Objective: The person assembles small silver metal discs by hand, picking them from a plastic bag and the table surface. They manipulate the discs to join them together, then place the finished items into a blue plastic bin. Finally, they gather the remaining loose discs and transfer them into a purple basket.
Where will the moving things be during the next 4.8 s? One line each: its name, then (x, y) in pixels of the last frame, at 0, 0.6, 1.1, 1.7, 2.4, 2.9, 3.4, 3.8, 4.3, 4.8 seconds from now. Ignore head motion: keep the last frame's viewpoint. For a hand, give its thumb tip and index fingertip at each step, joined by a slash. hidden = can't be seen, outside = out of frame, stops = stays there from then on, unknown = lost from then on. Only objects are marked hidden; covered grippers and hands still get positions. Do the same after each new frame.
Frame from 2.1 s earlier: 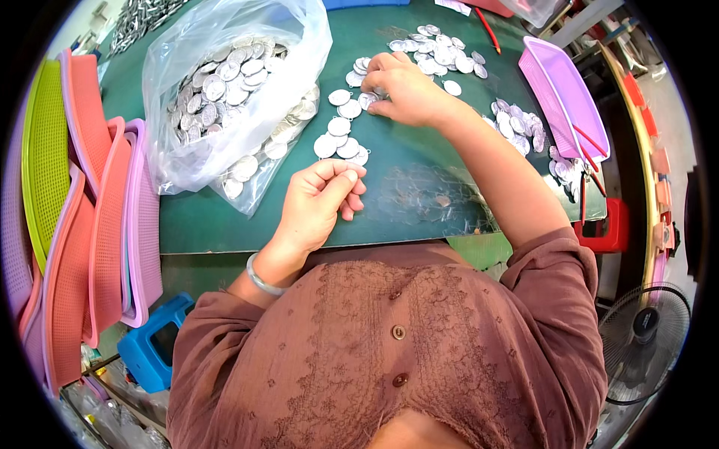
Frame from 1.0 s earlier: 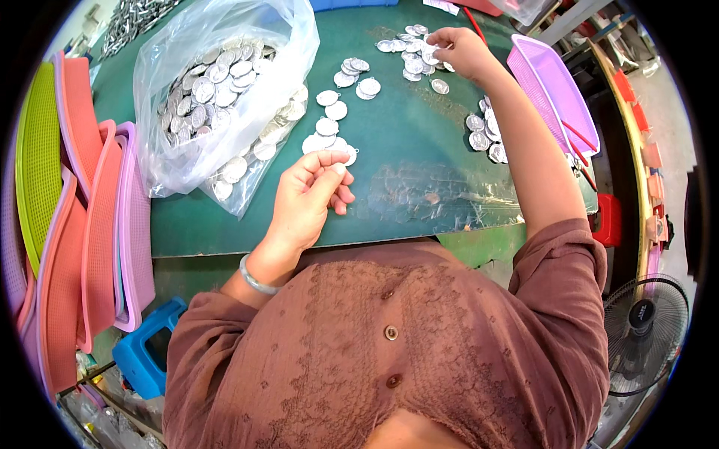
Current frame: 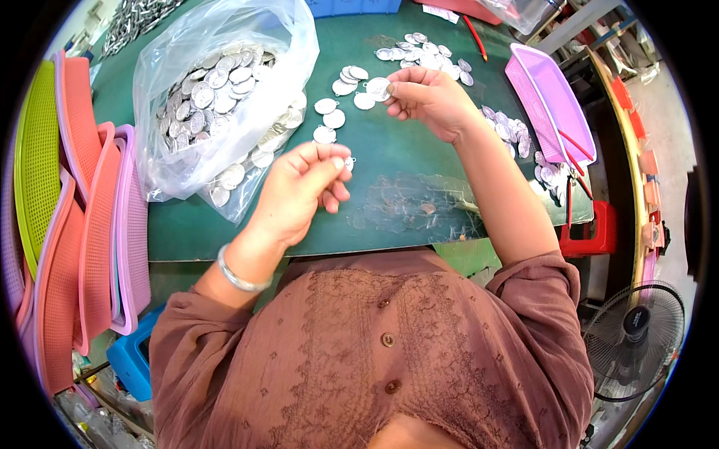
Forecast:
silver metal disc: (379, 89) (384, 100) (387, 99) (384, 96) (381, 93) (379, 93) (414, 71) hidden hidden hidden
left hand: (338, 161)/(348, 156) (361, 97)/(365, 106) (364, 108)/(370, 117) (363, 111)/(366, 113) (361, 110)/(363, 110) (362, 110)/(363, 111) (344, 104)/(349, 108) (339, 102)/(345, 105) (352, 109)/(357, 110) (356, 114)/(362, 113)
right hand: (391, 87)/(387, 87) (401, 99)/(391, 102) (399, 103)/(392, 109) (394, 108)/(388, 113) (388, 107)/(382, 112) (388, 109)/(380, 112) (417, 67)/(426, 73) (369, 107)/(375, 97) (375, 97)/(378, 95) (381, 98)/(383, 97)

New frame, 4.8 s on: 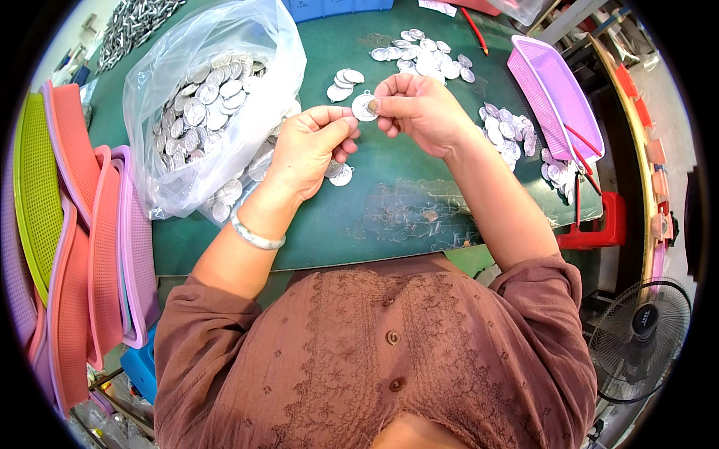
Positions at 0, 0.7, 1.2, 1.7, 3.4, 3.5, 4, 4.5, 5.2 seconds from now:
silver metal disc: (365, 108) (370, 110) (367, 110) (365, 109) (423, 63) (428, 61) hidden hidden hidden
silver metal disc: (353, 76) (353, 76) (353, 76) (353, 76) (353, 76) (353, 76) (353, 76) (352, 74) (345, 109)
left hand: (350, 121)/(357, 120) (350, 121)/(355, 122) (354, 123)/(357, 118) (356, 123)/(358, 116) (350, 117)/(359, 117) (348, 117)/(357, 117) (346, 117)/(354, 116) (344, 116)/(353, 116) (334, 108)/(347, 106)
right hand: (376, 104)/(378, 102) (381, 106)/(382, 107) (379, 109)/(376, 111) (376, 107)/(373, 108) (433, 61)/(433, 60) (438, 53)/(434, 47) (419, 53)/(410, 44) (359, 77)/(363, 66) (361, 108)/(339, 95)

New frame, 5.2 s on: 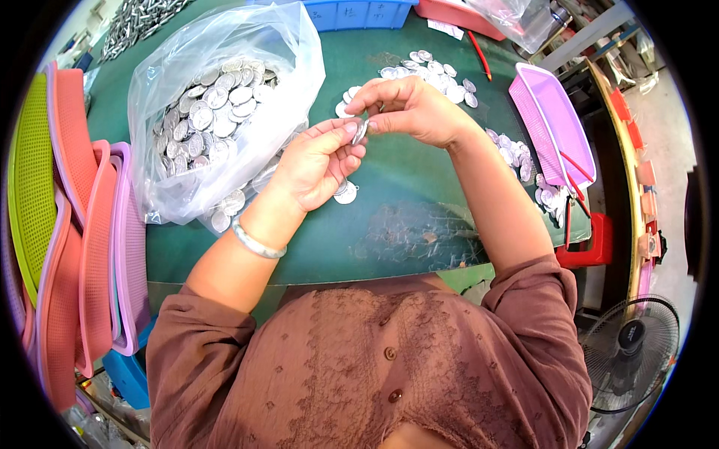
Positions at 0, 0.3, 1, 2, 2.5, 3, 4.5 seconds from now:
silver metal disc: (361, 130) (353, 125) (350, 129) (347, 151) (350, 158) (356, 161) (358, 177)
silver metal disc: hidden (355, 95) (368, 99) (364, 119) (364, 130) (366, 126) hidden
left hand: (344, 126)/(356, 125) (342, 124)/(350, 121) (331, 116)/(356, 119) (349, 125)/(355, 124) (356, 131)/(357, 134) (358, 136)/(358, 135) (358, 153)/(371, 146)
right hand: (371, 128)/(351, 113) (360, 98)/(358, 81) (372, 101)/(367, 83) (382, 126)/(371, 121) (387, 122)/(377, 123) (381, 135)/(376, 129) (519, 166)/(520, 164)

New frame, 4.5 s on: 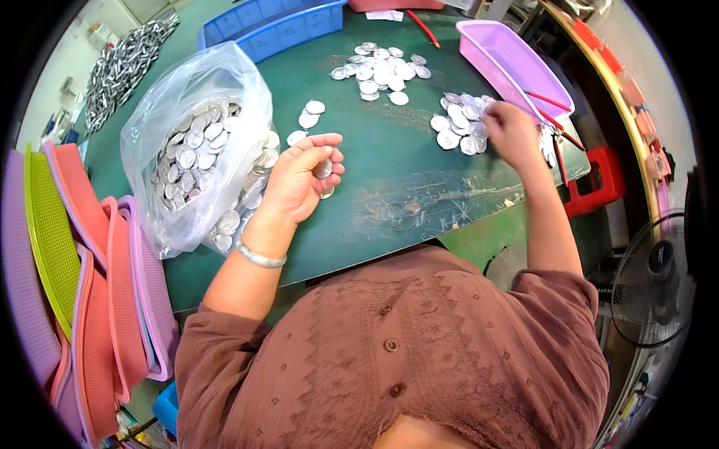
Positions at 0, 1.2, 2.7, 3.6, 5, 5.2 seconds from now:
silver metal disc: (322, 168) (305, 161) (296, 156) (298, 157) (320, 165) (319, 164)
silver metal disc: (315, 108) (338, 85) hidden hidden hidden hidden
silver metal disc: (308, 119) (308, 119) (308, 112) (314, 111) (339, 134) (338, 132)
left hand: (326, 150)/(337, 141) (305, 137)/(313, 132) (293, 135)/(296, 129) (297, 135)/(301, 130) (324, 141)/(333, 141) (322, 138)/(332, 140)
right hand: (488, 118)/(490, 116) (345, 85)/(348, 77) (326, 119)/(321, 115) (331, 113)/(325, 102) (353, 127)/(346, 131) (356, 124)/(345, 128)

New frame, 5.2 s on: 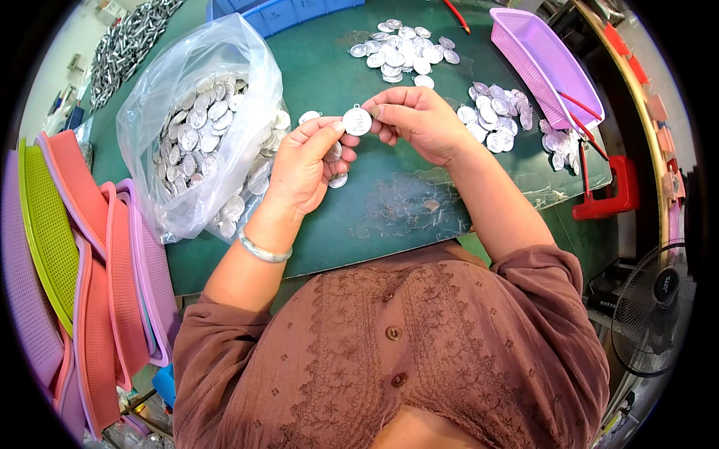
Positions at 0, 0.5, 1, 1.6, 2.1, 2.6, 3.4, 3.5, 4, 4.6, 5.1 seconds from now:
silver metal disc: (333, 152) (333, 151) (336, 153) (326, 147) (319, 142) (293, 141) (318, 145) (318, 144) (316, 136) (325, 141) (332, 145)
silver metal disc: (356, 121) (357, 120) (359, 121) (360, 123) (374, 90) hidden hidden hidden hidden hidden hidden
silver metal disc: hidden hidden hidden hidden hidden (317, 132) (334, 117) (335, 121) (346, 125) (338, 111) (344, 121)
left hand: (337, 123)/(347, 126) (335, 126)/(348, 124) (345, 133)/(352, 125) (351, 134)/(354, 122) (320, 119)/(331, 114) (286, 108)/(300, 112) (319, 117)/(326, 113) (323, 119)/(328, 109) (340, 128)/(328, 97) (333, 122)/(345, 110) (335, 124)/(349, 113)
right hand: (375, 110)/(364, 113) (376, 116)/(366, 115) (376, 117)/(373, 120) (374, 123)/(372, 128) (390, 89)/(388, 96) (343, 118)/(342, 102) (356, 117)/(356, 112) (356, 126)/(352, 121) (361, 122)/(358, 121) (349, 129)/(352, 122) (361, 119)/(360, 120)

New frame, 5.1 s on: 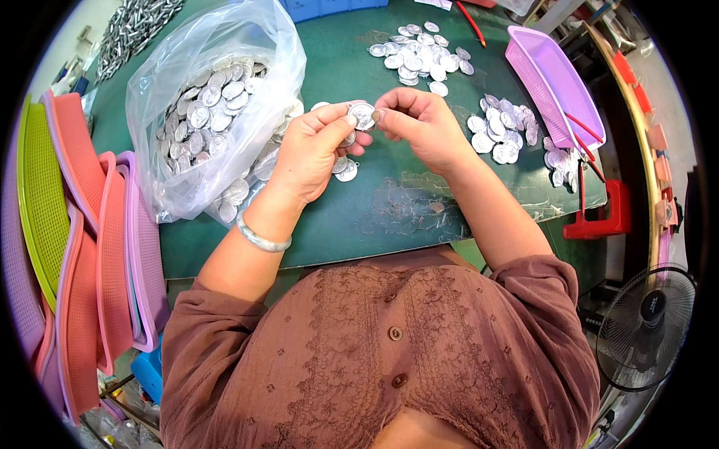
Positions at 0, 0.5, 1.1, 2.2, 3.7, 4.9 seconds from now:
silver metal disc: (346, 138) (344, 134) (341, 136) hidden hidden (294, 201)
silver metal disc: (361, 116) (364, 115) (366, 112) (362, 109) (453, 110) hidden
left hand: (352, 117)/(366, 109) (342, 115)/(360, 107) (349, 114)/(359, 107) (347, 112)/(357, 98) (337, 119)/(348, 116) (294, 171)/(303, 160)
right hand: (379, 116)/(376, 116) (382, 117)/(380, 118) (387, 114)/(384, 115) (384, 119)/(383, 113) (467, 116)/(466, 119) (326, 130)/(323, 119)

